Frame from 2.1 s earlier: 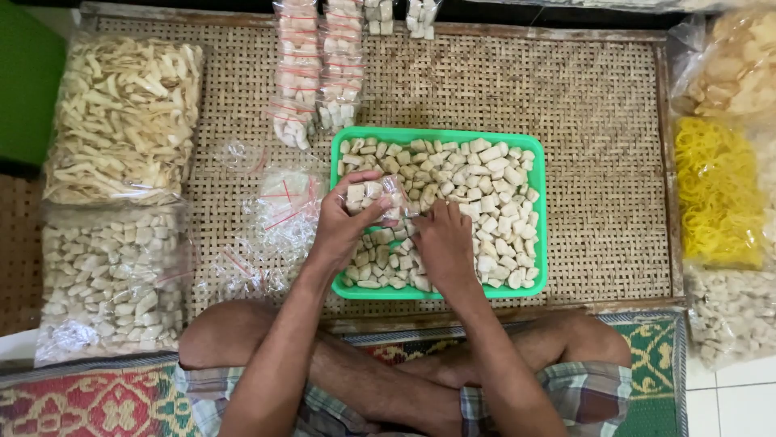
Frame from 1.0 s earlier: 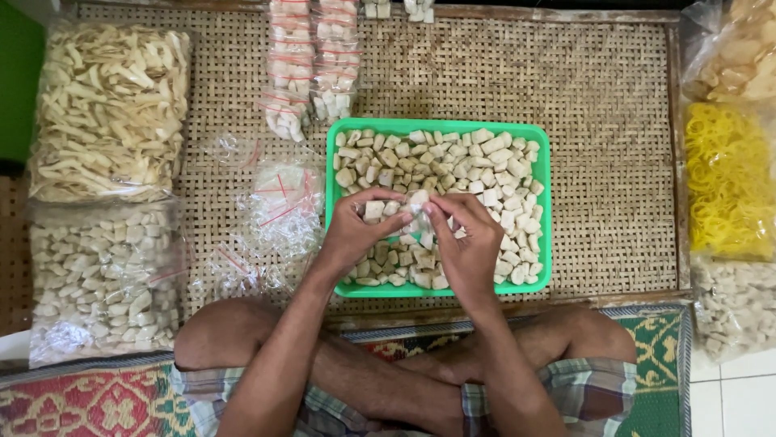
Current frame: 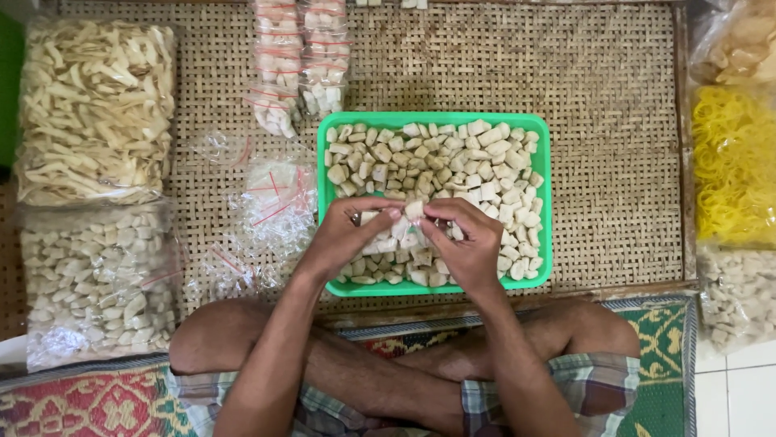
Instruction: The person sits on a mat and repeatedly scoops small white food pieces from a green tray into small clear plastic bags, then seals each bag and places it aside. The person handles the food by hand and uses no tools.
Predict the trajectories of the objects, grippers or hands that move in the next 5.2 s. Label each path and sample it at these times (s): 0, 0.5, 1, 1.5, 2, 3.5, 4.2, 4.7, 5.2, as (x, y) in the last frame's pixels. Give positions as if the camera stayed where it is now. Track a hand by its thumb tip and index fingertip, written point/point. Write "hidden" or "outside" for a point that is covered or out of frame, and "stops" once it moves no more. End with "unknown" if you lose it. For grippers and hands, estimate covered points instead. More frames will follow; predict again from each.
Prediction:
small clear zip bag of white pieces: (393, 228) (391, 231) (389, 234) (389, 231) (393, 234) (404, 239) (401, 225) (390, 107) (338, 93)
small white food piece: (413, 210) (408, 214) (402, 219) (388, 215) (401, 215) hidden hidden hidden hidden
left hand: (400, 215)/(406, 208) (393, 208)/(400, 209) (394, 212)/(403, 209) (401, 229)/(401, 204) (400, 233)/(408, 188) (408, 216)/(408, 210) (418, 234)/(414, 206) (394, 216)/(390, 191) (409, 259)/(420, 228)
right hand: (418, 217)/(424, 213) (414, 217)/(416, 218) (415, 222)/(412, 222) (416, 227)/(401, 221) (424, 231)/(413, 226) (428, 232)/(423, 226) (419, 217)/(412, 213) (416, 91)/(411, 86) (344, 84)/(338, 83)

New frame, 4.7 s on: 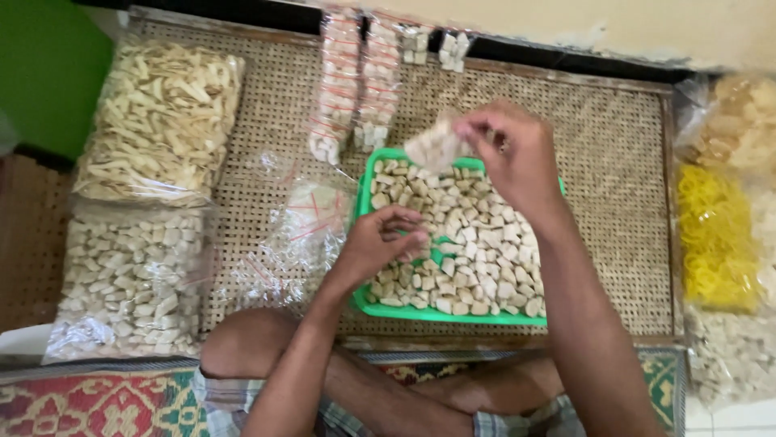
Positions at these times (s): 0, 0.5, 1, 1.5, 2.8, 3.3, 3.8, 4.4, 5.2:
small clear zip bag of white pieces: (436, 143) (377, 127) (372, 134) (372, 138) (342, 146) stops
small clear zip bag: hidden hidden hidden hidden hidden (273, 237) (300, 266) (416, 279) (405, 277)
left hand: (425, 238)/(421, 216) (437, 277)/(444, 251) (435, 278)/(445, 253) (436, 279)/(448, 252) (289, 233)/(271, 212) (290, 236)/(280, 228) (293, 265)/(290, 259) (388, 283)/(397, 282) (410, 293)/(412, 291)
right hand: (461, 133)/(458, 129) (385, 121)/(380, 119) (372, 133)/(373, 134) (376, 138)/(375, 137) (442, 250)/(439, 244) (434, 266)/(434, 260) (424, 277)/(426, 262) (441, 278)/(452, 252) (418, 298)/(413, 291)

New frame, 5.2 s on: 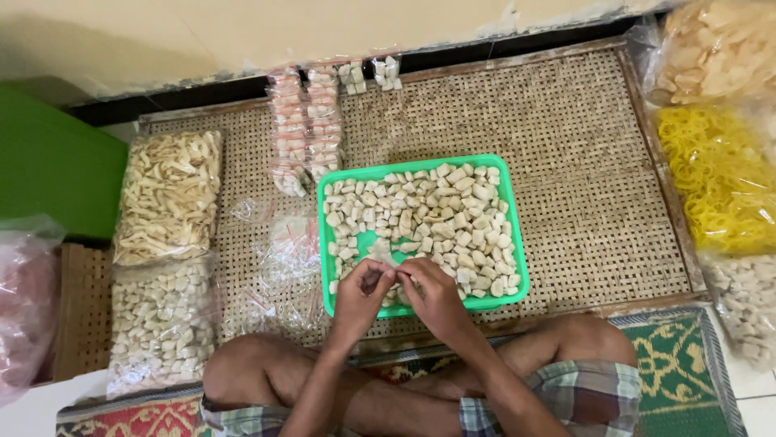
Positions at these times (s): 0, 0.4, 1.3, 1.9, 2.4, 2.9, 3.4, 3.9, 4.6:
small clear zip bag: (384, 259) (383, 258) (405, 268) (357, 253) (367, 256) (408, 276) (390, 262) (402, 271) (395, 267)
small white food piece: hidden hidden hidden hidden (400, 246) (397, 255) (393, 266) (393, 277) hidden
left hand: (392, 273)/(395, 271) (385, 266)/(386, 260) (409, 277)/(407, 239) (385, 254)/(353, 222) (394, 258)/(363, 226) (415, 287)/(413, 252) (383, 269)/(370, 220) (386, 264)/(401, 257) (381, 258)/(392, 256)
right hand: (400, 275)/(394, 270) (400, 270)/(398, 268) (393, 267)/(391, 261) (376, 214)/(374, 210) (404, 256)/(407, 247) (394, 293)/(393, 286) (416, 277)/(404, 261) (425, 281)/(396, 276) (418, 273)/(388, 263)

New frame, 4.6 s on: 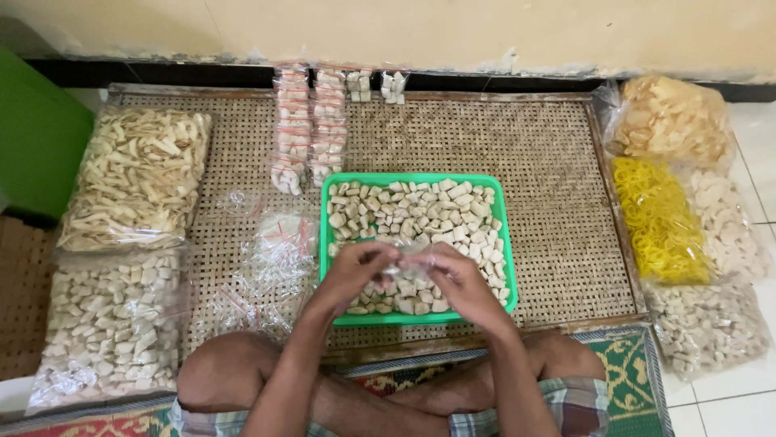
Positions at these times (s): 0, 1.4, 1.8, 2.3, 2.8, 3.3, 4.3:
small clear zip bag: (404, 263) (360, 216) (366, 222) (381, 234) (389, 247) (404, 268) (403, 273)
small white food piece: hidden hidden hidden (435, 240) (419, 255) (416, 271) (404, 266)
left hand: (389, 254)/(396, 254) (335, 209)/(348, 217) (339, 214)/(353, 221) (366, 229)/(370, 235) (381, 242)/(383, 243) (397, 268)/(403, 254) (406, 285)/(408, 274)
right hand: (427, 269)/(401, 258) (405, 257)/(404, 239) (378, 289)/(377, 285) (441, 252)/(445, 240) (427, 264)/(426, 255) (432, 271)/(423, 260) (413, 279)/(413, 264)

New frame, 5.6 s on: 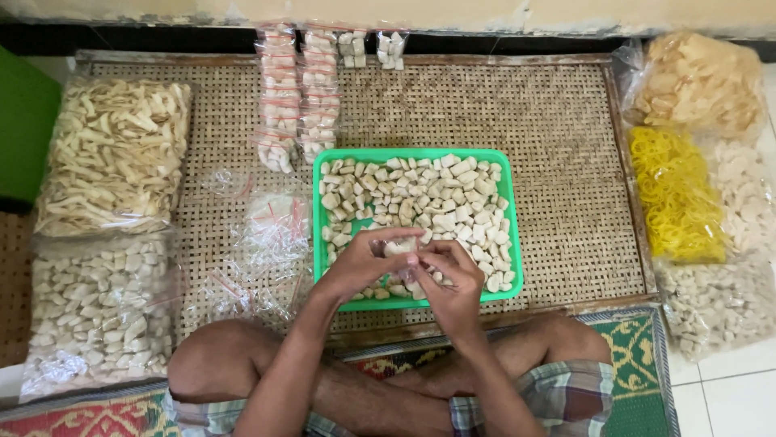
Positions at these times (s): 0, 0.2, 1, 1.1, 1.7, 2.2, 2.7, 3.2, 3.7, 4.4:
small clear zip bag: (405, 256) (407, 263) (410, 273) (409, 275) (408, 264) (409, 261) (415, 266) (407, 272) stops
left hand: (423, 258)/(427, 230) (414, 250)/(421, 244) (408, 253)/(425, 257) (407, 256)/(424, 257) (419, 278)/(423, 257) (412, 286)/(422, 237) (400, 271)/(417, 229) (397, 261)/(415, 251) (389, 237)/(408, 250) (406, 274)/(415, 252)
right hand: (411, 261)/(411, 253) (418, 261)/(416, 254) (425, 274)/(426, 270) (424, 276)/(424, 270) (413, 281)/(422, 263) (420, 281)/(415, 265) (423, 277)/(424, 268) (418, 279)/(407, 269) (409, 285)/(403, 277) (410, 277)/(395, 260)

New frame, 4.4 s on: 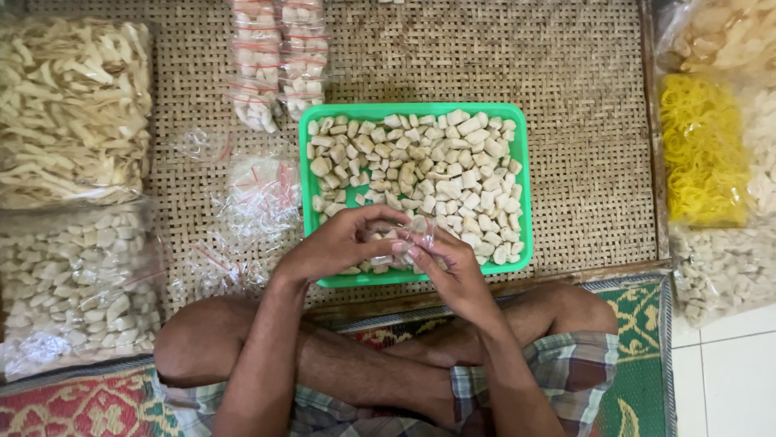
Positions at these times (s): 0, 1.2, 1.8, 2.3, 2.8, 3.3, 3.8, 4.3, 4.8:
small clear zip bag: (403, 240) (377, 177) (394, 193) (385, 201) (384, 210) (402, 220) (403, 225) (405, 221) (407, 228)
small white food piece: hidden hidden (431, 188) (404, 199) (395, 209) (415, 212) (424, 220) (416, 210) (414, 219)
left hand: (405, 247)/(416, 221) (362, 173)/(361, 164) (386, 191)/(388, 181) (404, 213)/(389, 186) (412, 225)/(395, 197) (396, 202)/(395, 195) (410, 227)/(403, 195) (417, 234)/(404, 196) (417, 231)/(417, 203)
right hand: (410, 249)/(394, 229) (435, 197)/(430, 191) (439, 199)/(442, 186) (406, 211)/(410, 198) (399, 218)/(405, 211) (427, 212)/(431, 206) (438, 229)/(447, 218) (428, 240)/(427, 207) (429, 235)/(426, 224)

